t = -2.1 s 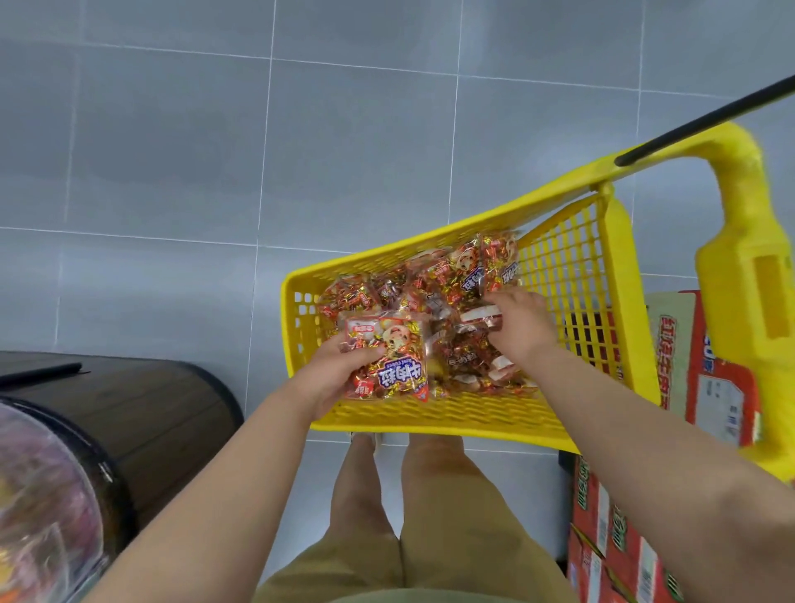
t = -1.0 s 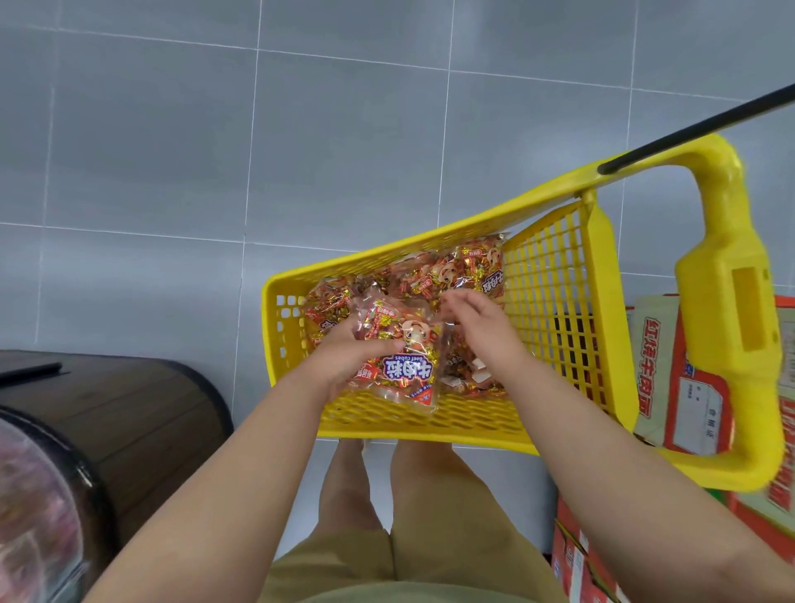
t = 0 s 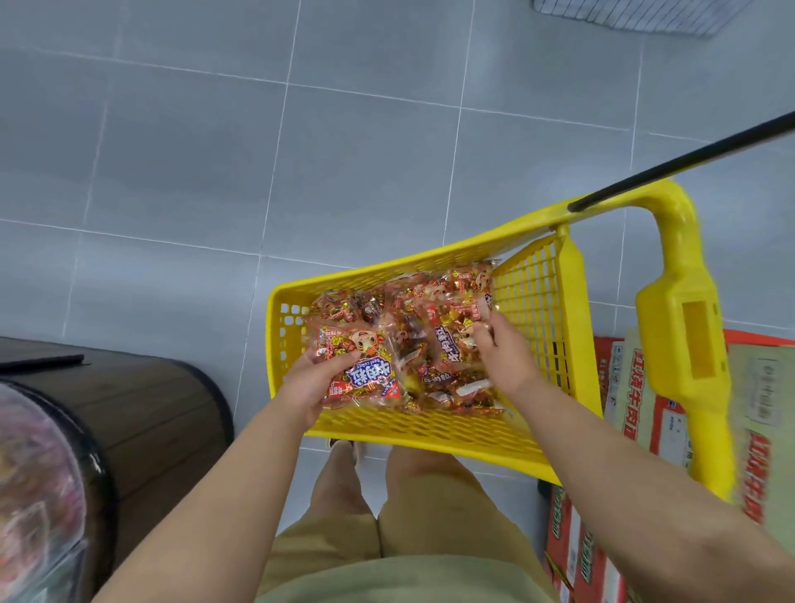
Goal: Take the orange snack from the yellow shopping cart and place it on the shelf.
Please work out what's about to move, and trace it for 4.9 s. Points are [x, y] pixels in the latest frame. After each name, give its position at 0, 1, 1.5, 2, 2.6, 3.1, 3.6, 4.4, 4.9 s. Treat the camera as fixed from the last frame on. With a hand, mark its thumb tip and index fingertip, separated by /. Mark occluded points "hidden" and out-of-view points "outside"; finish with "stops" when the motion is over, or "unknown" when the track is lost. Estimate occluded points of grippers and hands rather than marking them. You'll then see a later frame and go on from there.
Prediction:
orange snack packet: [356, 364] outside outside outside outside outside outside outside outside
orange snack packet: [455, 333] outside outside outside outside outside outside outside outside
left hand: [364, 355]/[348, 344] outside outside outside unknown
right hand: [476, 323]/[470, 319] outside outside outside outside outside outside outside outside

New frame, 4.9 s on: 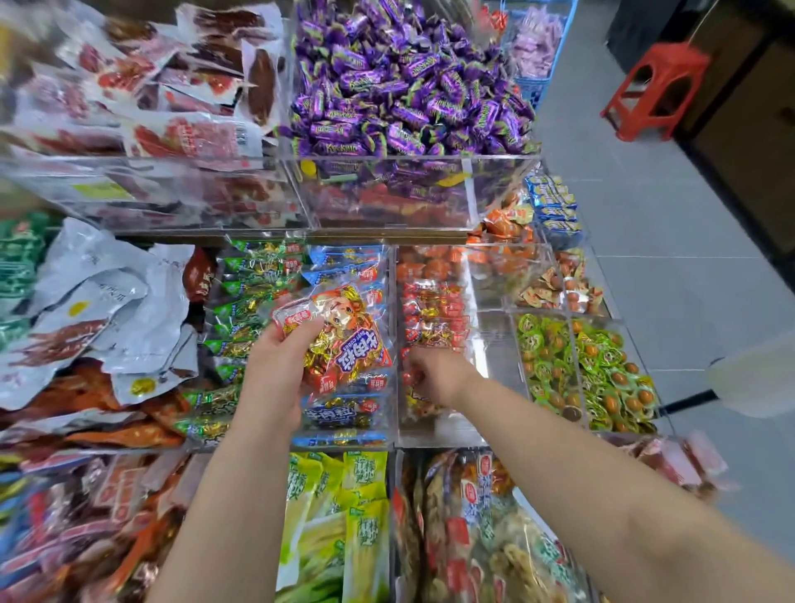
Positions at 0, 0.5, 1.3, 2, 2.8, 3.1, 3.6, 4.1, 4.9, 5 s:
orange snack packet: [335, 337] [332, 341] [411, 327] [430, 388] [435, 396] [434, 397] [434, 397] [434, 397] [434, 397] hidden
orange snack packet: [429, 385] [434, 395] [433, 368] [433, 368] [433, 368] [433, 368] [433, 368] [433, 368] hidden hidden
left hand: [320, 315]/[315, 314] [317, 319]/[315, 315] [400, 328]/[403, 303] [395, 335]/[360, 295] [391, 334]/[363, 296] [390, 334]/[363, 296] [388, 335]/[364, 297] [403, 348]/[412, 334] outside outside
right hand: [424, 384]/[408, 369] [444, 409]/[461, 410] [443, 334]/[419, 345] [424, 401]/[447, 356] [450, 407]/[460, 375] [481, 306]/[454, 321] [463, 296]/[439, 316] [502, 371]/[493, 368] outside outside

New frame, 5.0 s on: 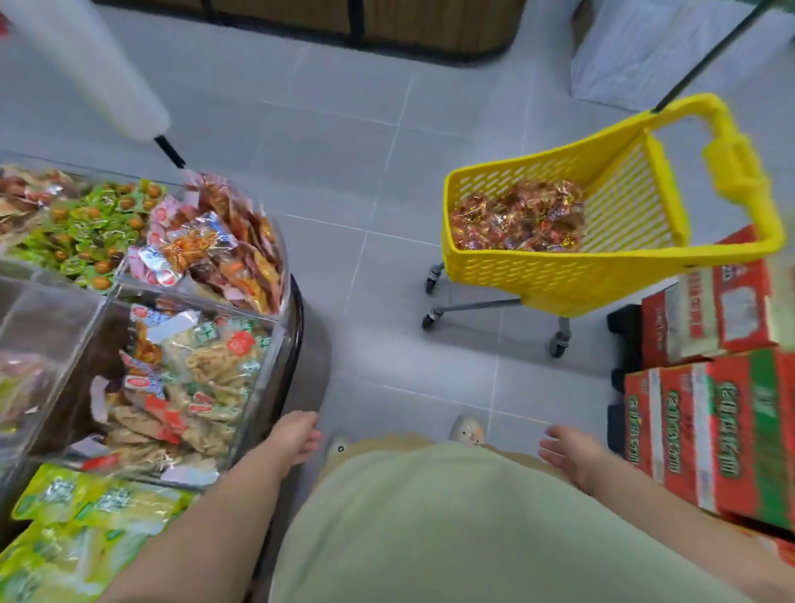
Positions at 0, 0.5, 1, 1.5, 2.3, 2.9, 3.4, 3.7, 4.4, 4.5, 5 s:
orange snack packet: hidden hidden hidden [548, 215] [538, 243] [506, 200] [458, 219] [469, 206] hidden hidden hidden
orange snack packet: hidden hidden hidden hidden hidden hidden [517, 241] [535, 234] [502, 206] [496, 217] [506, 213]
left hand: [319, 418]/[324, 425] [423, 340]/[425, 344] [440, 225]/[438, 230] [454, 210]/[429, 216] [448, 212]/[441, 227] [502, 205]/[498, 209] [458, 218]/[454, 217] [465, 203]/[461, 198] [504, 196]/[488, 200] [497, 207]/[483, 208] [506, 204]/[495, 204]
right hand: [546, 431]/[541, 434] [596, 392]/[593, 399] [597, 262]/[589, 271] [563, 199]/[558, 209] [541, 236]/[538, 246] [530, 187]/[523, 198] [511, 235]/[509, 243] [552, 226]/[553, 226] [538, 180]/[535, 187] [565, 200]/[565, 207] [574, 197]/[560, 214]

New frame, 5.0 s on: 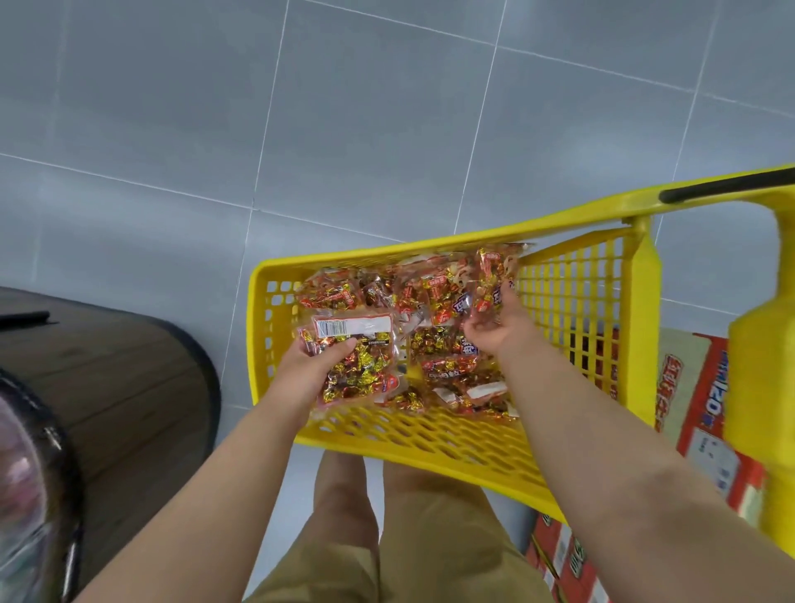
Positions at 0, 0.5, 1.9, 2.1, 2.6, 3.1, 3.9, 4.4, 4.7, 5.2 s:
orange snack packet: [354, 358] [305, 408] outside outside outside hidden hidden outside hidden outside
orange snack packet: [493, 283] [427, 356] outside outside outside outside outside stops
left hand: [356, 341]/[342, 328] [308, 391]/[285, 364] outside outside outside outside unknown
right hand: [502, 278]/[478, 298] [423, 357]/[423, 354] outside outside outside outside outside outside unknown

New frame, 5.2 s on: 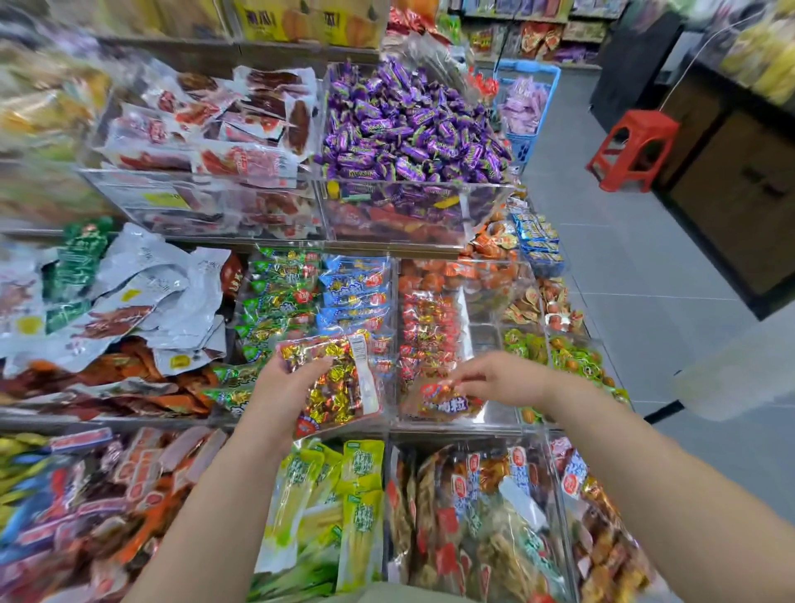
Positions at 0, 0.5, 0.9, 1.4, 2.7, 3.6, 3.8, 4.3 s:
orange snack packet: [332, 382] [318, 376] [329, 359] [317, 358] [367, 333] [486, 320] [483, 324] [481, 315]
orange snack packet: [441, 398] [425, 405] [426, 414] [427, 414] stops
left hand: [335, 358]/[322, 348] [322, 357]/[311, 348] [330, 341]/[319, 330] [319, 340]/[309, 327] [345, 314]/[348, 314] [406, 332]/[361, 281] stops
right hand: [454, 387]/[445, 388] [424, 411]/[425, 403] [422, 413]/[418, 404] [428, 404]/[435, 380] [442, 341]/[474, 335] [492, 315]/[489, 308] [500, 318]/[491, 306] [494, 316]/[487, 313]

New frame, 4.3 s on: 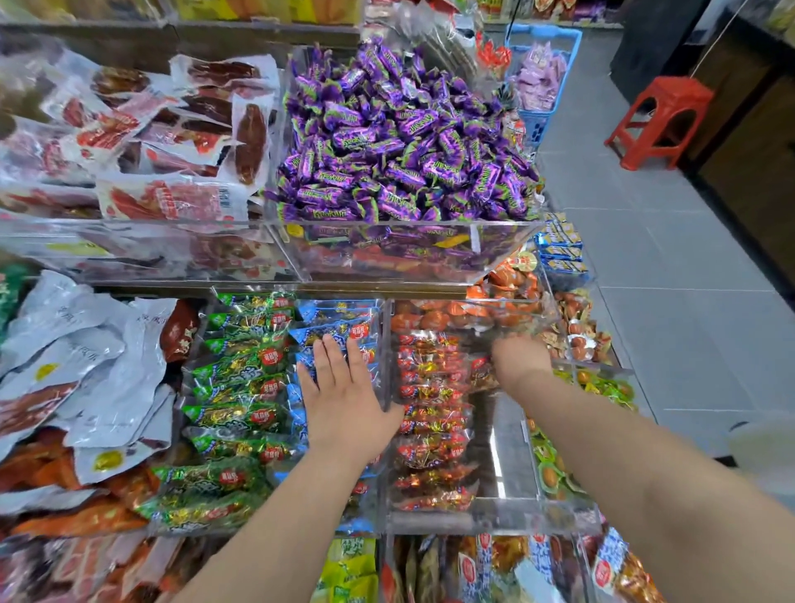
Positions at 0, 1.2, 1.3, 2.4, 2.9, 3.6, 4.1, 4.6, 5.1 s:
orange snack packet: [494, 363] [498, 344] [497, 344] [501, 414] hidden hidden hidden hidden hidden
left hand: [400, 392]/[342, 332] [398, 393]/[342, 333] [397, 393]/[341, 333] outside outside outside outside outside outside
right hand: [509, 360]/[501, 354] [476, 348]/[516, 338] [470, 345]/[513, 351] outside outside outside unknown

